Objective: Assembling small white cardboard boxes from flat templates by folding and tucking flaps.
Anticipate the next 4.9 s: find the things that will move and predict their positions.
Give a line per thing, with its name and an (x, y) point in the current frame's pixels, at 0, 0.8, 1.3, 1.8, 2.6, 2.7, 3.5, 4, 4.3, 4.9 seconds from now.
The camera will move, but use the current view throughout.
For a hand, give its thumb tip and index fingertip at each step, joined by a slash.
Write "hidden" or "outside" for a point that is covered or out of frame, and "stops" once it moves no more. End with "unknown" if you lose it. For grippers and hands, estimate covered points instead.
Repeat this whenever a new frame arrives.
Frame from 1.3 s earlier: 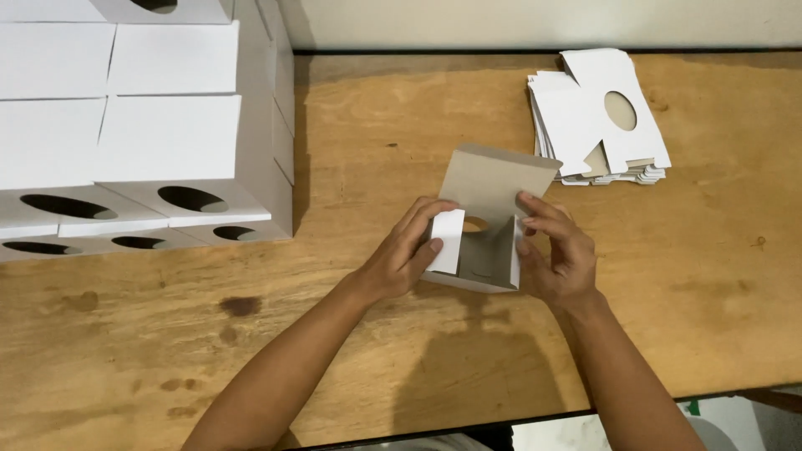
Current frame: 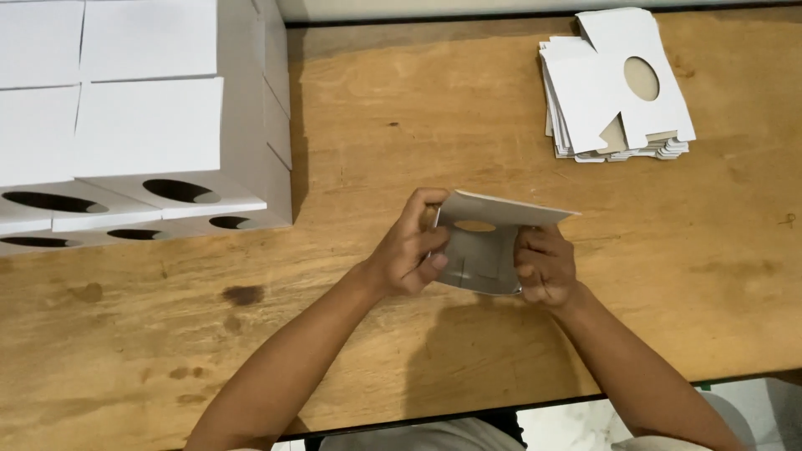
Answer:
small white cardboard box: (482, 246) (480, 232) (485, 233) (466, 259) (476, 247) (472, 246) (474, 236) (483, 234) (483, 233) (483, 227)
left hand: (446, 262)/(437, 254) (439, 232)/(449, 221) (436, 217)/(458, 213) (422, 254)/(437, 256) (433, 263)/(438, 254) (432, 259)/(434, 253) (436, 242)/(452, 228) (473, 264)/(466, 239) (473, 258)/(476, 227) (474, 264)/(476, 196)
right hand: (525, 273)/(522, 280) (533, 255)/(517, 235) (537, 231)/(524, 240) (528, 253)/(507, 268) (531, 252)/(508, 269) (525, 255)/(503, 271) (524, 262)/(509, 275) (495, 296)/(486, 272) (492, 280)/(480, 262) (491, 270)/(487, 253)

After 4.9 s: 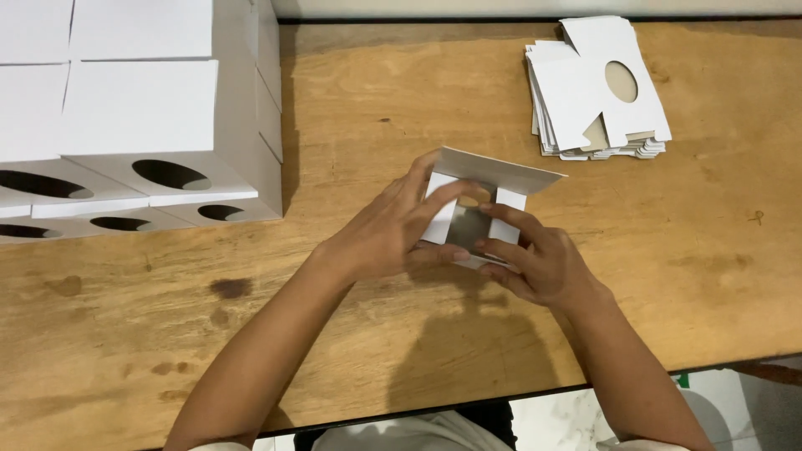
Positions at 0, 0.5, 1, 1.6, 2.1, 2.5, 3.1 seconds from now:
small white cardboard box: (474, 215) (467, 206) (466, 209) (468, 206) (467, 204) (468, 205) (456, 210)
left hand: (466, 251)/(467, 184) (453, 241)/(425, 179) (451, 255)/(447, 204) (451, 246)/(449, 210) (454, 254)/(455, 196) (457, 256)/(458, 194) (445, 250)/(451, 206)
right hand: (482, 259)/(478, 242) (499, 242)/(561, 184) (488, 238)/(492, 212) (495, 266)/(499, 194) (491, 237)/(482, 206) (489, 226)/(479, 226) (500, 218)/(487, 220)

